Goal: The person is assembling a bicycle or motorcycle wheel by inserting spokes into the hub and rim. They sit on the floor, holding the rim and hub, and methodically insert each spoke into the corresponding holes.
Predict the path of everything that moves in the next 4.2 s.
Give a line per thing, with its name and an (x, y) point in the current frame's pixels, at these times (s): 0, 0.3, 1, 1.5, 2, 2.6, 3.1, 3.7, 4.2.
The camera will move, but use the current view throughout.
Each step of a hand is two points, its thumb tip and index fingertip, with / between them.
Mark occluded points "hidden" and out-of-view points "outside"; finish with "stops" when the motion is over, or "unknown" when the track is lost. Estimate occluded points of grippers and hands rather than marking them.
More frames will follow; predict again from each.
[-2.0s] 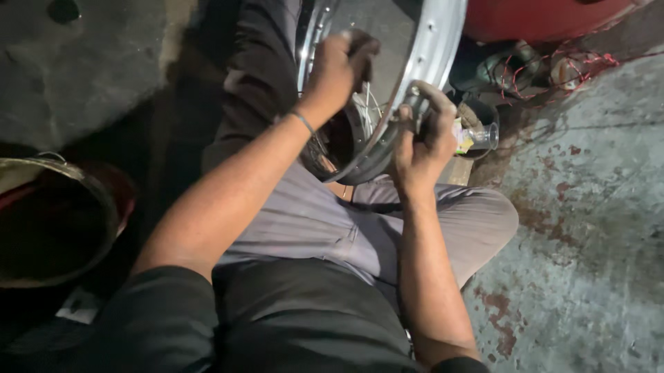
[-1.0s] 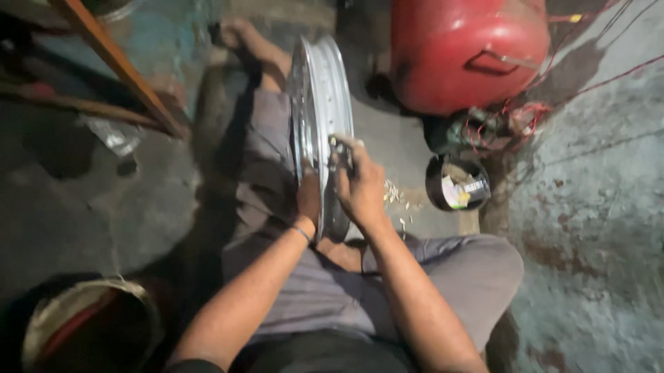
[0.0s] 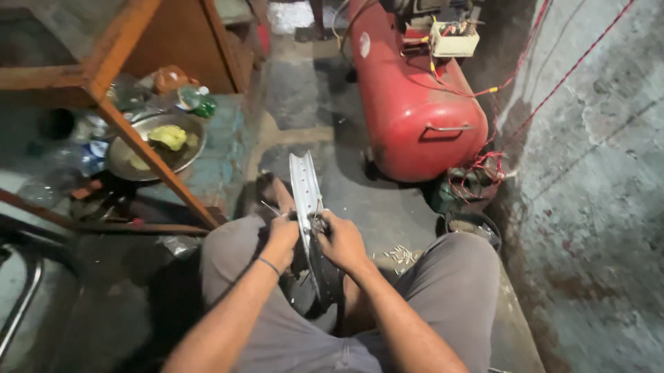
chrome wheel rim: (309, 223) (299, 224) (311, 223) (317, 230) (317, 240) (326, 239) (312, 243) (313, 240) (311, 234)
left hand: (305, 215)/(311, 211) (283, 202)/(299, 206) (304, 220)/(309, 246) (314, 216)/(315, 245) (318, 224)/(312, 243) (325, 228)/(322, 241) (310, 231)/(305, 247) (306, 233)/(303, 239) (306, 235)/(304, 228)
right hand: (316, 232)/(314, 215) (303, 228)/(304, 219) (309, 235)/(311, 228) (358, 217)/(364, 208) (343, 205)/(350, 210) (303, 226)/(298, 202) (291, 222)/(297, 218) (285, 236)/(286, 229) (281, 236)/(285, 232)

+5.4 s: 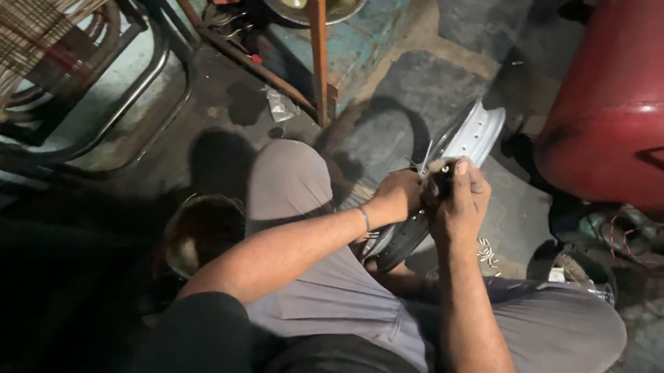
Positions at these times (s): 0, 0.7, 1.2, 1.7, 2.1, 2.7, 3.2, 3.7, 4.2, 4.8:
chrome wheel rim: (441, 181) (433, 184) (425, 181) (421, 181) (421, 180) (418, 180) (419, 178) (407, 174) (432, 176) (425, 168)
silver wheel hub with spokes: (376, 240) (371, 241) hidden hidden hidden hidden hidden hidden (364, 200) (358, 121)
single metal spoke nipple: (445, 169) (435, 172) (424, 169) (423, 171) (420, 172) hidden hidden hidden hidden hidden
left hand: (430, 190)/(424, 192) (422, 192)/(416, 194) (414, 190)/(408, 193) (411, 191)/(404, 192) (412, 186)/(411, 178) (414, 187)/(402, 196) (419, 173)/(400, 202) (421, 187)/(422, 187) (375, 139)/(380, 132) (376, 125)/(378, 119)
right hand: (461, 163)/(436, 169) (449, 167)/(425, 170) (435, 168)/(416, 167) (425, 174)/(419, 161) (427, 170)/(410, 170) (430, 159)/(417, 163) (470, 207)/(478, 217) (487, 163)/(478, 169) (439, 172)/(442, 161) (453, 178)/(448, 169)

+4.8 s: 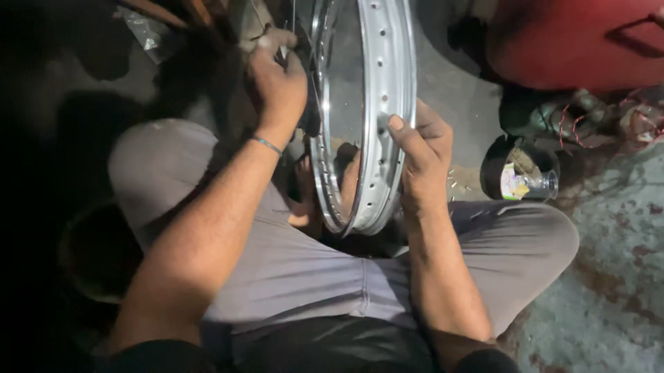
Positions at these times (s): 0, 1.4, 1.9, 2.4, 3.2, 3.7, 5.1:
chrome wheel rim: (365, 109) (332, 45) stops
silver wheel hub with spokes: (265, 52) (309, 93) (330, 100) (343, 110) (161, 121) (213, 93) (210, 122)
left hand: (291, 51)/(291, 43) (301, 80)/(302, 70) (328, 79)/(327, 69) (342, 83)/(348, 76) (171, 98)/(173, 95) (198, 81)/(201, 75) (181, 110)/(182, 96)
right hand: (401, 123)/(392, 108) (383, 155)/(390, 144) (350, 156)/(361, 148) (477, 132)/(484, 129) (381, 237)/(373, 234) (425, 198)/(421, 195) (383, 196)/(397, 178)

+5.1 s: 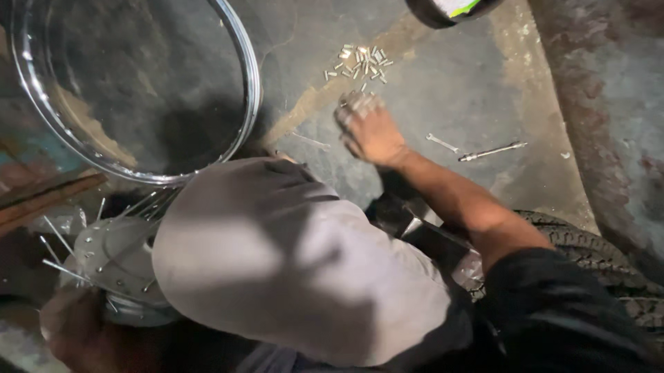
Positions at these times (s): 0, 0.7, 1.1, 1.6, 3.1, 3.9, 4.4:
silver wheel hub with spokes: (130, 269) (137, 270) (131, 267) (129, 267) (174, 243) (231, 147) (271, 84)
pile of metal spoke nipples: (361, 63) (372, 52) (390, 46) (412, 61) hidden (392, 103) (392, 103)
left hand: (97, 294)/(82, 288) (108, 303)/(96, 299) (102, 298)/(95, 299) (111, 294)/(112, 293) (147, 240)/(138, 240) (231, 164)/(194, 137) (235, 149)/(213, 132)
right hand: (345, 136)/(341, 107) (356, 78)/(356, 63) (355, 66)/(370, 39) (398, 73)/(407, 54) (573, 3)/outside (242, 175)/(248, 121) (313, 86)/(312, 70)

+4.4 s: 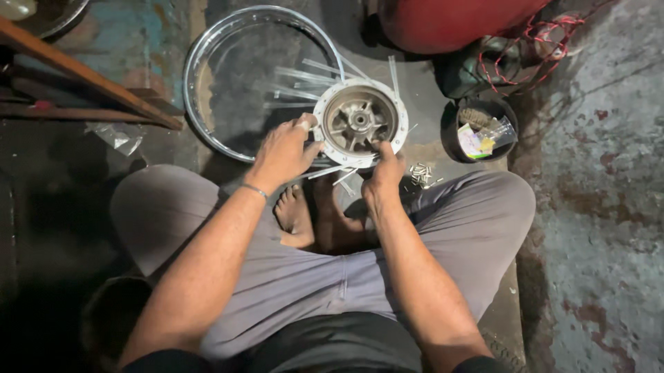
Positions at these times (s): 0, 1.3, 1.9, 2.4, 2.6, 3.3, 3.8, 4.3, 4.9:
silver wheel hub with spokes: (360, 122) (340, 113) (332, 129) (317, 110) (310, 112) (315, 126) (313, 129) (312, 136) (294, 120)
left hand: (322, 140)/(316, 124) (318, 131)/(312, 122) (304, 142)/(292, 114) (299, 128)/(298, 115) (289, 127)/(290, 113) (296, 129)/(295, 132) (294, 130)/(285, 132) (290, 137)/(288, 131) (272, 123)/(271, 116)
right hand: (377, 140)/(380, 133) (361, 145)/(358, 127) (333, 168)/(343, 140) (334, 173)/(349, 135) (332, 172)/(339, 136) (327, 166)/(332, 148) (348, 135)/(347, 124) (349, 130)/(363, 133) (351, 158)/(354, 154)

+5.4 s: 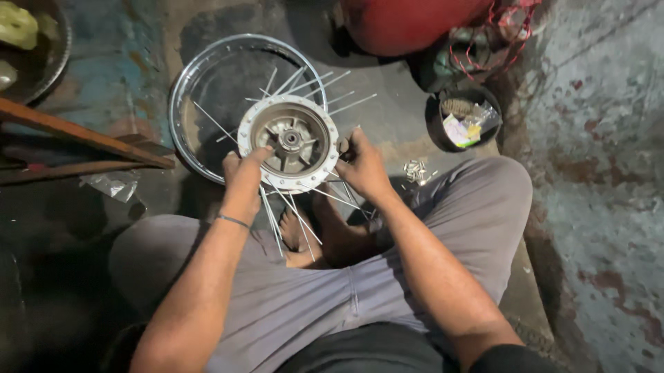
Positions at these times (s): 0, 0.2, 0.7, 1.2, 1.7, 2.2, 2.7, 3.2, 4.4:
silver wheel hub with spokes: (288, 142) (290, 142) (291, 147) (274, 133) (281, 139) (274, 133) (270, 136) (278, 138) (304, 154)
thin metal spoke: hidden hidden hidden hidden (335, 188) (333, 184) (342, 133) hidden hidden
left hand: (268, 148)/(267, 142) (268, 147)/(267, 142) (272, 152)/(262, 152) (253, 141)/(247, 135) (259, 144)/(254, 134) (252, 143)/(244, 135) (248, 145)/(241, 137) (254, 148)/(257, 138) (281, 155)/(281, 154)
right hand: (330, 158)/(345, 150) (331, 161)/(337, 146) (339, 146)/(343, 140) (343, 156)/(349, 148) (329, 176)/(330, 159) (326, 174)/(328, 173) (355, 125)/(358, 121) (341, 143)/(344, 110) (361, 136)/(364, 130)

